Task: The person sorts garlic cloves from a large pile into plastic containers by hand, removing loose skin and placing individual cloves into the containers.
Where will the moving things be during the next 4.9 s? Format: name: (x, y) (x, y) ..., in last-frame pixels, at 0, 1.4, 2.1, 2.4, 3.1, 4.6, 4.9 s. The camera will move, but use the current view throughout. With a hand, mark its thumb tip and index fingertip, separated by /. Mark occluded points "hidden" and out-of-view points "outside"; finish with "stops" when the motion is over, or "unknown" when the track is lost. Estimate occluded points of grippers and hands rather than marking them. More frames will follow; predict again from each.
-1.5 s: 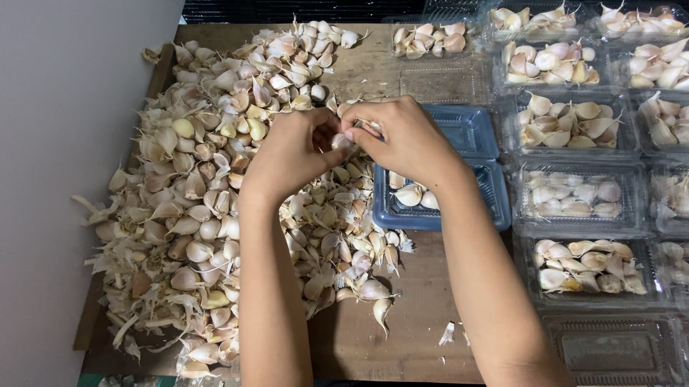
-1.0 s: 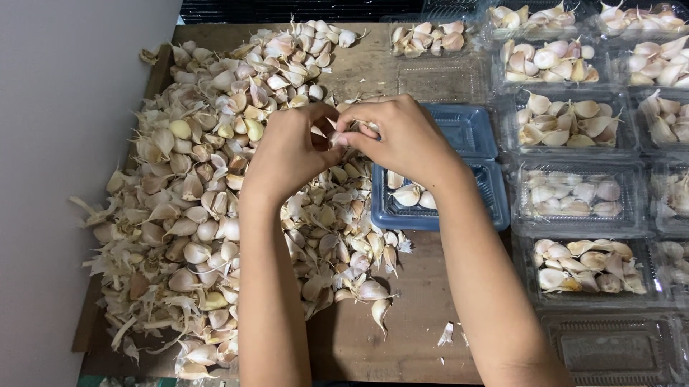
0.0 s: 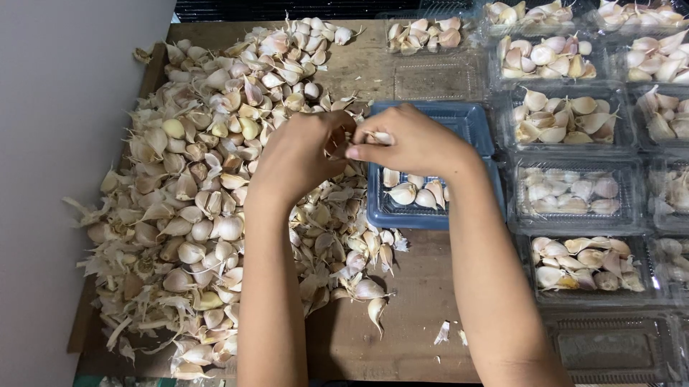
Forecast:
plump pink-white garlic clove: hidden hidden hidden hidden (289, 149) (341, 125) (342, 131)
left hand: (339, 175)/(351, 141) (306, 200)/(314, 151) (289, 200)/(293, 175) (293, 204)/(296, 179) (297, 167)/(296, 157) (336, 124)/(346, 104) (344, 127)/(352, 122)
right hand: (353, 151)/(354, 162) (383, 180)/(362, 171) (332, 214)/(330, 205) (338, 191)/(318, 182) (325, 162)/(304, 135) (349, 128)/(331, 109) (353, 119)/(344, 109)

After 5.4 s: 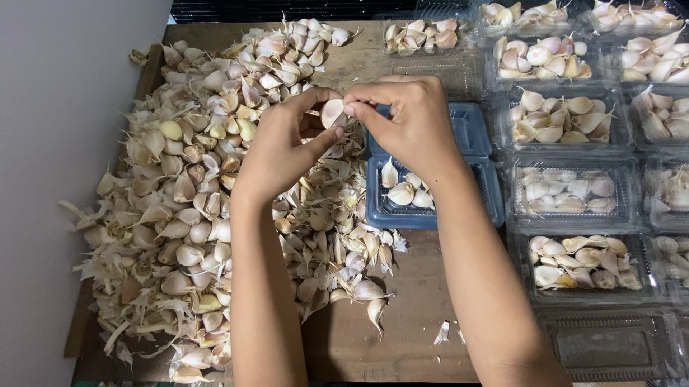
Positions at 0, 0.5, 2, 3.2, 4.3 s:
plump pink-white garlic clove: (333, 112) (329, 126) (325, 136) (324, 127) hidden
left hand: (335, 139)/(338, 100) (327, 151)/(338, 112) (322, 157)/(333, 110) (333, 149)/(331, 111) (308, 166)/(309, 157)
right hand: (354, 105)/(344, 103) (349, 99)/(343, 106) (329, 128)/(323, 128) (335, 105)/(326, 108) (336, 144)/(321, 152)

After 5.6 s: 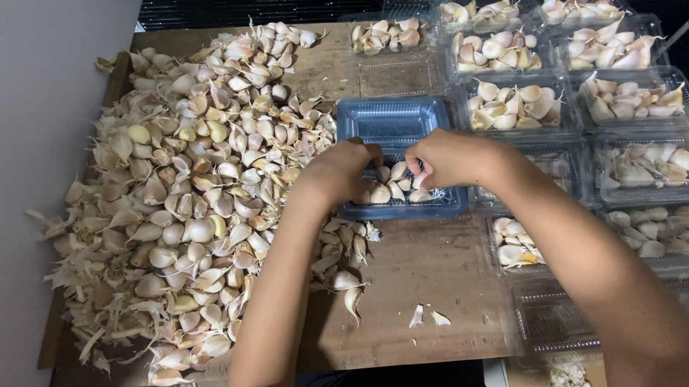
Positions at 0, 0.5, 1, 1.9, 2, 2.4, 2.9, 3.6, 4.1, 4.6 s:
small pale garlic clove: hidden hidden hidden hidden hidden hidden hidden (270, 136) (271, 108) (271, 119)
left hand: (367, 188)/(376, 175) (270, 179)/(282, 161) (286, 199)/(288, 166) (248, 189)/(255, 176) (246, 190)/(255, 178) (211, 179)/(228, 171) (231, 165)/(239, 160) (264, 174)/(266, 142) (282, 138)/(276, 121) (281, 145)/(283, 123)
right hand: (425, 189)/(421, 177) (410, 185)/(411, 188) (318, 192)/(311, 178) (308, 223)/(292, 203) (302, 220)/(296, 203) (280, 164)/(254, 159) (271, 208)/(268, 208) (277, 132)/(257, 130) (280, 111)/(255, 95) (283, 110)/(273, 103)

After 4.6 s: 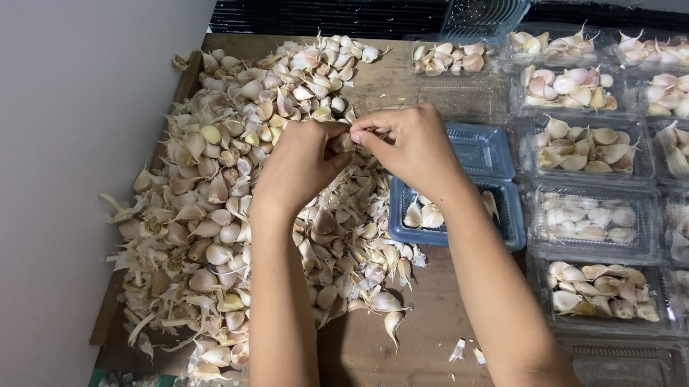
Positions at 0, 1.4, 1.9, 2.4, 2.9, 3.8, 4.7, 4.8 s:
small pale garlic clove: (343, 142) (337, 145) (344, 148) (343, 149) (353, 144) (431, 206) stops
left hand: (348, 167)/(352, 145) (340, 168)/(342, 140) (344, 171)/(348, 142) (354, 174)/(353, 142) (361, 170)/(356, 140) (425, 217)/(427, 207) (417, 215)/(411, 206) (414, 219)/(410, 209)
right hand: (358, 136)/(351, 129) (358, 148)/(344, 144) (363, 135)/(355, 151) (361, 132)/(353, 154) (362, 137)/(356, 145) (457, 228)/(448, 205) (445, 220)/(446, 213) (438, 223)/(443, 217)

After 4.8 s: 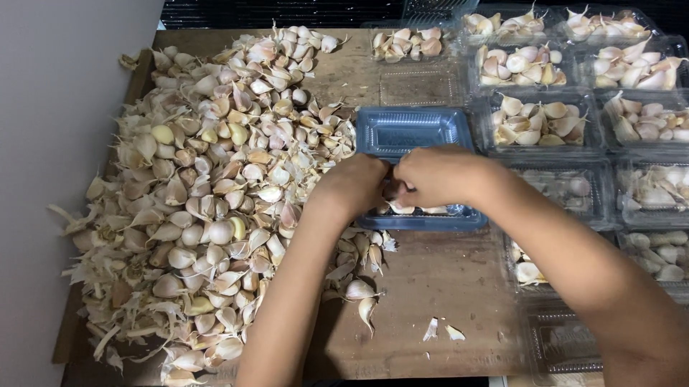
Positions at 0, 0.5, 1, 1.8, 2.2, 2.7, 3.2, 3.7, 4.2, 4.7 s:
large white garlic clove: hidden hidden hidden hidden hidden hidden (304, 155) (314, 152) (311, 156) (312, 137)
left hand: (381, 202)/(377, 193) (289, 178)/(289, 159) (284, 185)/(285, 160) (272, 182)/(265, 167) (283, 191)/(273, 173) (275, 195)/(279, 163) (260, 176)/(268, 172) (273, 178)/(277, 175) (283, 158)/(297, 145) (287, 146)/(299, 149)
right hand: (405, 204)/(410, 198) (341, 137)/(339, 132) (301, 120)/(290, 104) (316, 143)/(300, 141) (327, 186)/(293, 150) (327, 174)/(293, 153) (317, 161)/(282, 156) (327, 159)/(298, 149) (325, 158)/(302, 143) (331, 146)/(306, 129)

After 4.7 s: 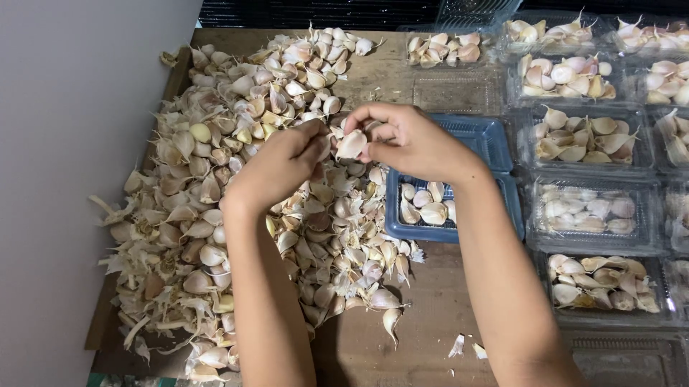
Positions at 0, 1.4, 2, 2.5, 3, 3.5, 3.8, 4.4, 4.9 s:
large white garlic clove: (351, 144) (341, 131) (334, 125) (342, 129) (339, 116) (340, 113) (341, 115) (335, 115) (341, 122)
left hand: (324, 152)/(335, 155) (346, 143)/(334, 152) (342, 123)/(343, 144) (337, 125)/(352, 120) (331, 117)/(343, 94) (338, 114)/(349, 89) (335, 120)/(348, 96) (325, 113)/(347, 93) (335, 124)/(349, 104)
right hand: (370, 155)/(345, 136) (363, 128)/(347, 112) (353, 130)/(343, 109) (364, 115)/(342, 105) (352, 122)/(346, 110) (357, 115)/(352, 113) (359, 114)/(347, 119) (349, 120)/(341, 111) (367, 116)/(354, 116)

